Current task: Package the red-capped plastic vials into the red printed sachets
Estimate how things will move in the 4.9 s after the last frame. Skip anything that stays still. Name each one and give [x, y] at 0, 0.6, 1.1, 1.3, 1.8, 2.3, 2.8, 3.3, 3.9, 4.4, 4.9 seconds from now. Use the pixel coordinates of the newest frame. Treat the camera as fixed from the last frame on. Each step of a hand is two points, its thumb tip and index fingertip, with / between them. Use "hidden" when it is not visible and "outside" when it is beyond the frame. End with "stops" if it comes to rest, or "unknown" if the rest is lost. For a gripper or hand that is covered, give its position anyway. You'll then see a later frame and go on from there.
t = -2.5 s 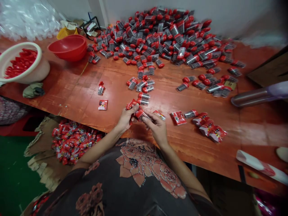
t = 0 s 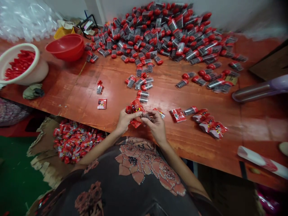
stack of red printed sachets: [131, 109] [134, 112] [130, 114] [125, 116] [130, 112] [125, 106] [120, 106] [120, 104] [122, 105] [124, 106] [131, 109]
red-capped plastic vial: [143, 100] [143, 100] [143, 100] [143, 100] [143, 100] [143, 100] [139, 103] [136, 111] [138, 111] [139, 112] [142, 112]
red printed sachet: [137, 107] [140, 111] [136, 115] [139, 112] [134, 109] hidden hidden hidden hidden hidden hidden
left hand: [141, 111]/[138, 110] [144, 113]/[142, 113] [134, 106]/[135, 108] [131, 107]/[133, 110] [137, 114]/[136, 115] [129, 105]/[129, 108] [122, 101]/[123, 105] [125, 100]/[126, 105] [134, 107]/[130, 107] [137, 109]/[134, 105] [143, 112]/[138, 113]
right hand: [143, 119]/[145, 111] [145, 117]/[145, 112] [142, 117]/[141, 113] [143, 110]/[143, 106] [140, 108]/[141, 107] [141, 104]/[140, 102] [141, 107]/[138, 103] [137, 114]/[137, 107] [139, 115]/[139, 108] [142, 116]/[141, 109] [142, 117]/[142, 110]

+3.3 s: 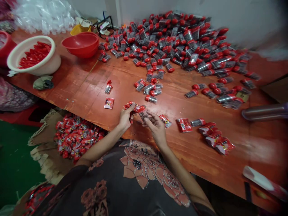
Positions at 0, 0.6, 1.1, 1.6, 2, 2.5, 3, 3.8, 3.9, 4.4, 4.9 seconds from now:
stack of red printed sachets: [129, 106] [131, 107] [134, 108] [140, 112] [138, 114] [134, 113] [135, 110] [131, 107] [131, 107] [130, 106] [132, 104]
red-capped plastic vial: [144, 115] [146, 115] [148, 117] [150, 117] hidden hidden hidden hidden hidden hidden hidden
red-capped plastic vial: [151, 99] [151, 99] [151, 99] [151, 99] [151, 99] [151, 99] [151, 99] [149, 105] [148, 109] [145, 112] [147, 112]
red printed sachet: [139, 109] [139, 107] [142, 108] [144, 112] [147, 114] [148, 122] stops
left hand: [135, 103]/[134, 107] [143, 111]/[139, 110] [147, 114]/[143, 108] [152, 117]/[146, 117] [150, 119]/[145, 119] [139, 108]/[137, 105] [144, 110]/[141, 108] [135, 103]/[134, 103] [135, 103]/[134, 103] [138, 103]/[136, 104] [143, 106]/[140, 101]
right hand: [145, 119]/[146, 111] [148, 120]/[148, 113] [150, 121]/[149, 113] [150, 122]/[150, 115] [152, 120]/[150, 118] [149, 122]/[150, 117] [145, 112]/[143, 107] [152, 108]/[151, 103] [152, 112]/[151, 105] [150, 118]/[149, 109] [152, 119]/[150, 110]

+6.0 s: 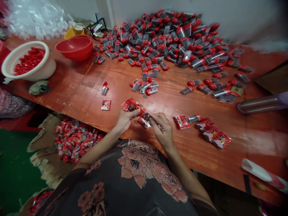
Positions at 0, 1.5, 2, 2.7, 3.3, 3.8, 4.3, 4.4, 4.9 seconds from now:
stack of red printed sachets: [128, 106] [129, 108] [131, 111] [135, 110] [138, 114] [128, 109] [128, 108] [130, 108] [132, 108]
red-capped plastic vial: [145, 115] [145, 116] [145, 114] [148, 117] [151, 121] hidden hidden hidden hidden
red-capped plastic vial: [152, 91] [152, 91] [152, 91] [152, 91] [152, 91] [152, 91] [152, 99] [153, 101] [150, 114]
red printed sachet: [134, 105] [134, 107] [136, 110] [140, 110] [143, 116] [155, 121] [155, 121] [155, 121] hidden
left hand: [141, 109]/[136, 105] [141, 108]/[138, 109] [144, 118]/[141, 112] [148, 116]/[145, 108] [152, 122]/[147, 121] [134, 109]/[133, 108] [133, 107]/[131, 106] [135, 107]/[132, 106] [138, 104]/[137, 107]
right hand: [152, 120]/[147, 112] [153, 118]/[148, 111] [149, 119]/[148, 110] [150, 122]/[151, 110] [151, 124]/[149, 117] [162, 113]/[161, 109] [153, 100]/[151, 99] [154, 101]/[153, 100] [151, 116]/[150, 107]

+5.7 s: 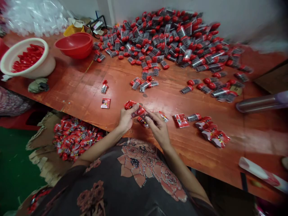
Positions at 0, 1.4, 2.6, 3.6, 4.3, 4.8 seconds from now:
stack of red printed sachets: [130, 106] [135, 109] [131, 111] [132, 110] [134, 110] [139, 114]
red-capped plastic vial: [141, 112] [147, 114] [148, 115] [147, 116] [149, 118] [151, 120]
red printed sachet: hidden [143, 108] [142, 109] [141, 110] [141, 109] [144, 114]
left hand: [139, 104]/[137, 105] [149, 114]/[145, 111] [140, 109]/[139, 111] [142, 110]/[139, 109] [148, 117]/[144, 114] [150, 119]/[148, 117]
right hand: [147, 118]/[145, 109] [150, 120]/[151, 110] [151, 120]/[150, 111] [149, 121]/[149, 112] [147, 121]/[148, 113] [149, 121]/[149, 117]

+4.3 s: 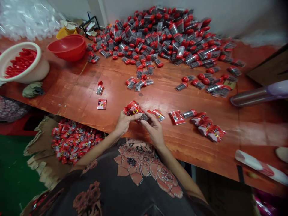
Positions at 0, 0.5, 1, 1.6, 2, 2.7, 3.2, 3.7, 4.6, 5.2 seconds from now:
stack of red printed sachets: [129, 110] [134, 114] [132, 110] [121, 106] [128, 106] [129, 115] [123, 111] stops
red-capped plastic vial: [140, 85] [140, 85] [140, 85] [140, 82] [137, 96] [140, 109] [145, 112] [139, 115] [138, 113] [137, 113]
red printed sachet: [135, 109] [139, 113] [153, 113] [153, 113] hidden hidden hidden hidden hidden hidden
left hand: [143, 116]/[139, 113] [145, 118]/[143, 116] [137, 109]/[134, 109] [124, 102]/[124, 102] [137, 106]/[138, 105] [138, 116]/[138, 112] [127, 109]/[127, 109] [131, 108]/[129, 108] [135, 110]/[133, 106] [137, 113]/[132, 103]
right hand: [143, 120]/[143, 112] [144, 120]/[145, 116] [154, 105]/[153, 102] [136, 88]/[142, 75] [136, 111]/[139, 89] [140, 117]/[140, 103] [139, 123]/[146, 105] [139, 120]/[141, 108] [139, 117]/[141, 109] [140, 118]/[138, 112]

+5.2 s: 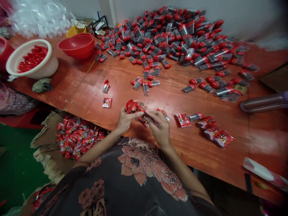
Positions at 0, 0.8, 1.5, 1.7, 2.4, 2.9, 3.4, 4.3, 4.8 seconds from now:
stack of red printed sachets: [130, 107] [130, 108] [135, 111] [135, 110] [129, 102] [128, 104] [133, 106] stops
red-capped plastic vial: [145, 87] [145, 87] [145, 87] [145, 87] [145, 86] [145, 101] [147, 106] [147, 110] [143, 111]
red printed sachet: [136, 107] [138, 109] [152, 114] [159, 115] [155, 116] [155, 116] hidden hidden hidden
left hand: [143, 112]/[138, 102] [143, 112]/[137, 102] [139, 107]/[140, 106] [137, 106]/[138, 104] [131, 97]/[130, 98] [130, 95]/[130, 99] [134, 96]/[134, 101] [135, 100]/[135, 102] [139, 102]/[137, 104]
right hand: [147, 118]/[145, 111] [144, 119]/[146, 110] [154, 119]/[156, 114] [157, 117]/[161, 110] [144, 88]/[145, 86] [145, 104]/[144, 98] [147, 111]/[146, 102] [149, 114]/[147, 106] [146, 116]/[143, 107]

